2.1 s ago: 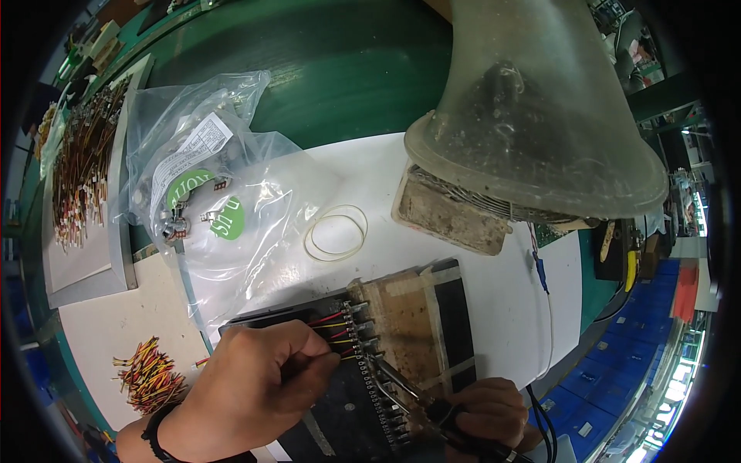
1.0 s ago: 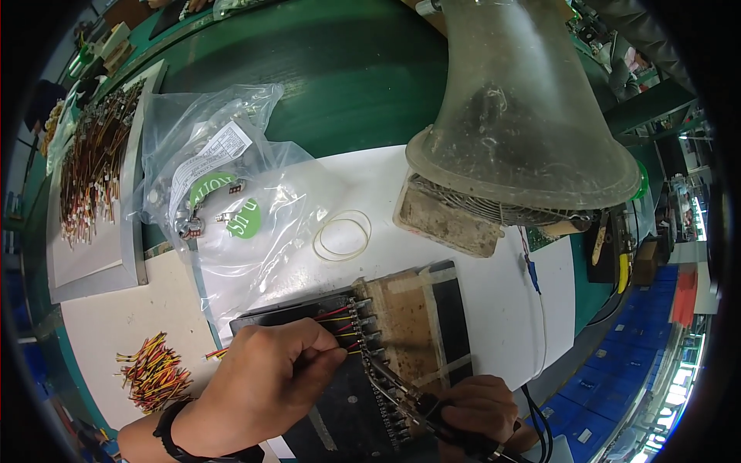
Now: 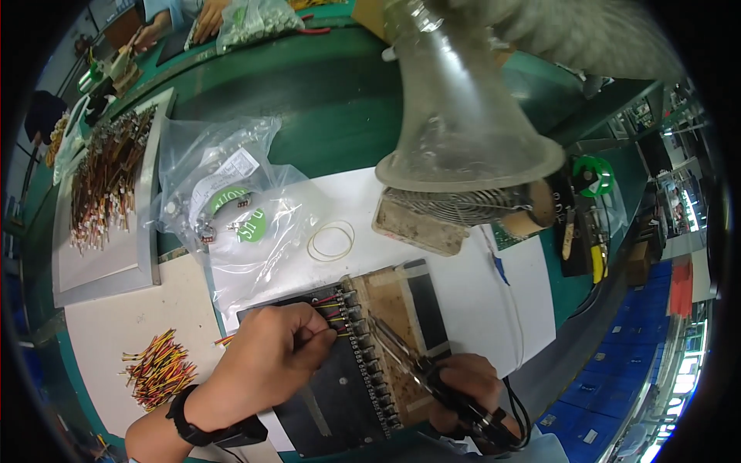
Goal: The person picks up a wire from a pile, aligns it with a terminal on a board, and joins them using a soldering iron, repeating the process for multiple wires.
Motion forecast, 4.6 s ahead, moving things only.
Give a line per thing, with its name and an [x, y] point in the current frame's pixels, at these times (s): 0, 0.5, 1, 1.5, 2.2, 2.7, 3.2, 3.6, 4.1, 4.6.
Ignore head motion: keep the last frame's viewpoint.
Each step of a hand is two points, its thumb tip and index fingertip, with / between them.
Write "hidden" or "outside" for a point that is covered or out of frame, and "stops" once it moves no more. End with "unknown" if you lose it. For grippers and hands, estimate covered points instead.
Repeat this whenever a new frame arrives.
black soldering iron: [440, 384] [447, 378] [457, 359] [467, 365] [400, 452] [408, 449] [414, 458] [420, 454] [423, 457] [426, 453]
red, yellow and black wire harness: [306, 336] [279, 332] [285, 342] stops
red, yellow and black wire harness: hidden hidden hidden [143, 403] outside outside outside outside stops
left hand: [328, 339]/[316, 346] [299, 344]/[289, 342] [164, 401]/[156, 395] [153, 413]/[151, 406] outside outside outside outside outside outside
right hand: [422, 403]/[448, 370] [421, 379]/[437, 343] [441, 357]/[450, 329] [448, 370]/[460, 334] [366, 462]/[377, 447] outside/[388, 443] outside/[392, 446] outside/[403, 442] outside/[405, 444] outside/[408, 446]

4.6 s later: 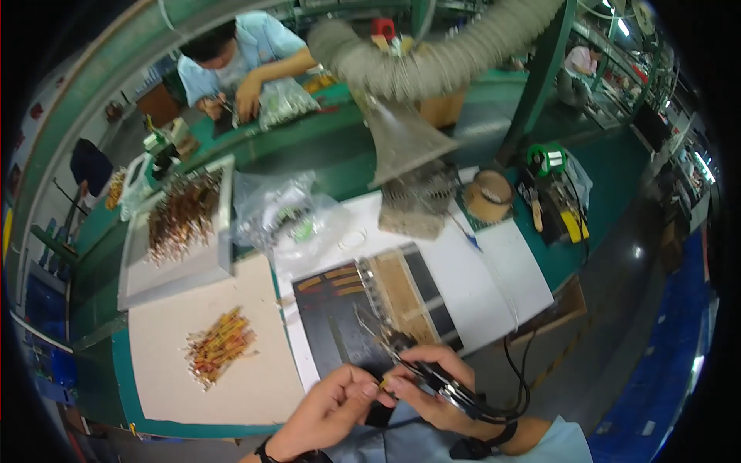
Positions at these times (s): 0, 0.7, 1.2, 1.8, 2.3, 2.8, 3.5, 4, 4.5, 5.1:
black soldering iron: [424, 368] [419, 375] [414, 383] [415, 385] [411, 379] [426, 346] [424, 328] [412, 323] [412, 321] [425, 319]
red, yellow and black wire harness: [377, 385] [371, 390] [374, 397] [375, 401] [371, 394] [354, 364] [349, 310] stops
left hand: [372, 389]/[376, 389] [366, 383]/[367, 384] [373, 396]/[375, 392] [375, 403]/[375, 403] [368, 398]/[368, 399] [357, 366]/[352, 371] [358, 307]/[355, 315] stops
right hand: [397, 387]/[407, 359] [395, 390]/[403, 367] [394, 395]/[398, 377] [392, 403]/[400, 378] [387, 396]/[395, 373] [402, 365]/[409, 338] [424, 360]/[432, 320] [421, 357]/[425, 317] [421, 354]/[425, 315] [424, 353]/[433, 313]

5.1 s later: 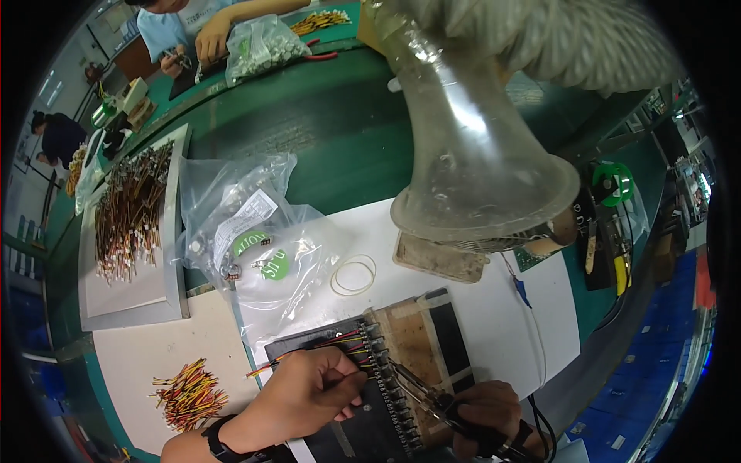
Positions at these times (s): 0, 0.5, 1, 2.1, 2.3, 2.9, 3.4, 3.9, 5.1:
black soldering iron: [452, 411] [440, 414] [435, 415] [443, 418] [436, 419] [438, 419] [450, 416] [468, 409] outside
red, yellow and black wire harness: [343, 380] [341, 379] [345, 383] [344, 385] [344, 384] [341, 384] [341, 383] [336, 374] [312, 377]
left hand: [365, 380]/[357, 387] [359, 376]/[354, 384] [361, 384]/[353, 387] [360, 384]/[352, 387] [358, 384]/[350, 388] [359, 383]/[348, 391] [357, 382]/[346, 390] [341, 390]/[333, 386] outside
right hand: [446, 454]/[465, 408] [438, 443]/[454, 413] [435, 454]/[455, 417] [444, 460]/[465, 419] [441, 462]/[459, 420] [439, 457]/[459, 420] [453, 457]/[469, 418] [447, 436]/[473, 392] outside

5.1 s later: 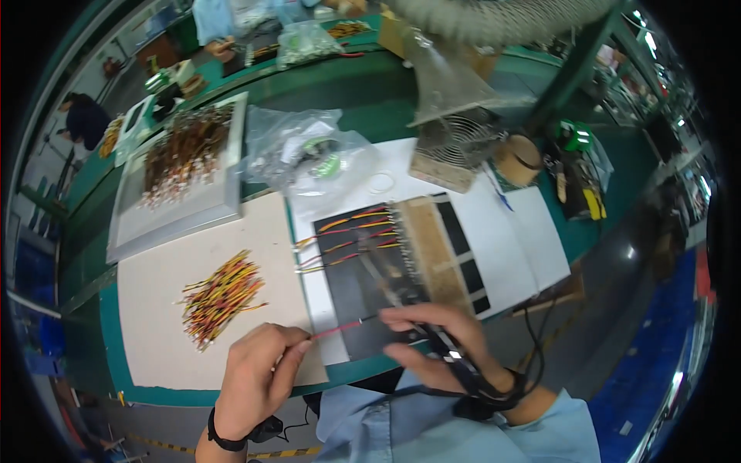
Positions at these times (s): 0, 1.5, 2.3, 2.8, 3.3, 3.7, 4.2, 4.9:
black soldering iron: [431, 331] [446, 345] [437, 332] [443, 324] [475, 303] [470, 286] [456, 294] [466, 288]
red, yellow and black wire harness: [324, 333] [400, 362] [395, 356] [400, 346] [380, 293] [379, 261] [379, 266] [380, 267]
left hand: [292, 340]/[294, 338] [397, 372]/[394, 367] [390, 362]/[381, 364] [396, 354]/[392, 354] [384, 296]/[380, 302] [388, 258]/[384, 267] [389, 265]/[383, 274] [389, 266]/[383, 273]
right hand: [397, 345]/[403, 316] [415, 366]/[425, 344] [410, 362]/[426, 326] [415, 355]/[432, 323] [443, 321]/[457, 287] [465, 319]/[481, 279] [455, 324]/[469, 291] [474, 315]/[480, 281]

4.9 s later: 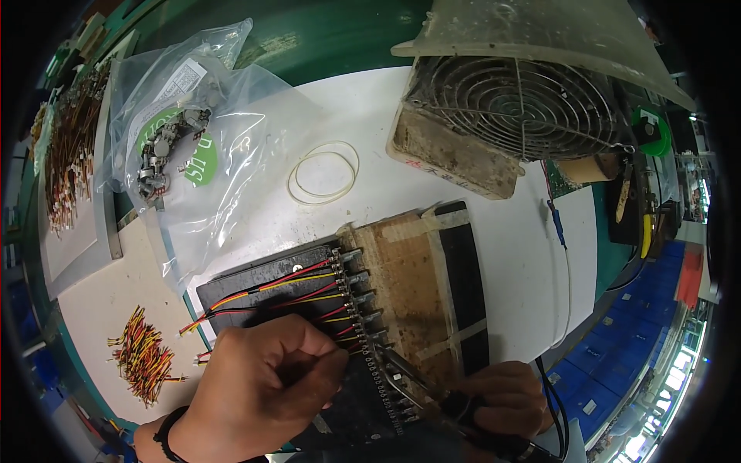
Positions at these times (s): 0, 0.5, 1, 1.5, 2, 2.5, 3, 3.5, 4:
black soldering iron: [460, 410] [443, 409] [441, 410] [450, 410] [457, 411] [453, 413] [443, 413] [446, 413] [478, 406]
right hand: outside/[484, 411] [441, 462]/[470, 415] [444, 462]/[467, 415] [449, 462]/[471, 414] outside/[481, 419] [449, 455]/[473, 417] [444, 457]/[466, 419] outside/[473, 423] [456, 438]/[492, 405]

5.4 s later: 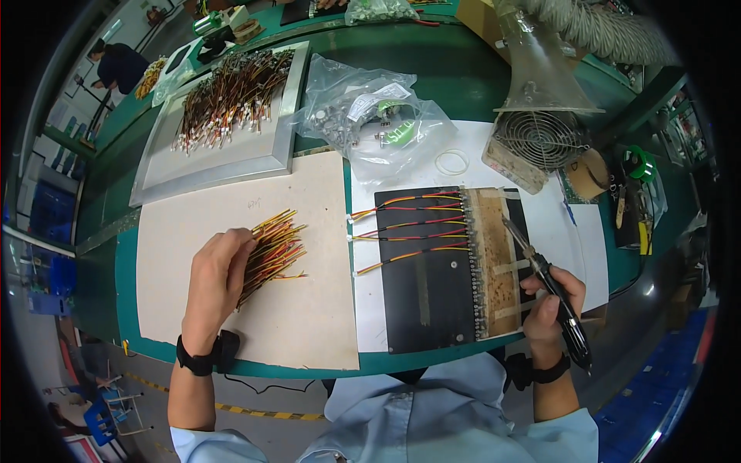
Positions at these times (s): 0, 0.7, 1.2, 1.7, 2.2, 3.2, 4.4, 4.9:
black soldering iron: [552, 289] [478, 350] [477, 353] [492, 350] [493, 356] [476, 374] [487, 370] [483, 366]
red, yellow and black wire harness: [255, 237] [355, 307] [424, 372] [443, 359] [447, 368] [439, 385] [443, 371] [443, 372]
left hand: [250, 250]/[253, 242] [341, 308]/[337, 307] [423, 376]/[415, 372] [435, 366]/[432, 364] [438, 372]/[435, 372] [434, 372]/[436, 372] [442, 380]/[436, 375] [435, 377]/[430, 375]
right hand: [550, 300]/[556, 266] [437, 362]/[455, 322] [450, 370]/[467, 338] [461, 365]/[484, 332] [460, 373]/[479, 342] [450, 384]/[467, 372] [452, 383]/[480, 361] [453, 380]/[478, 359]

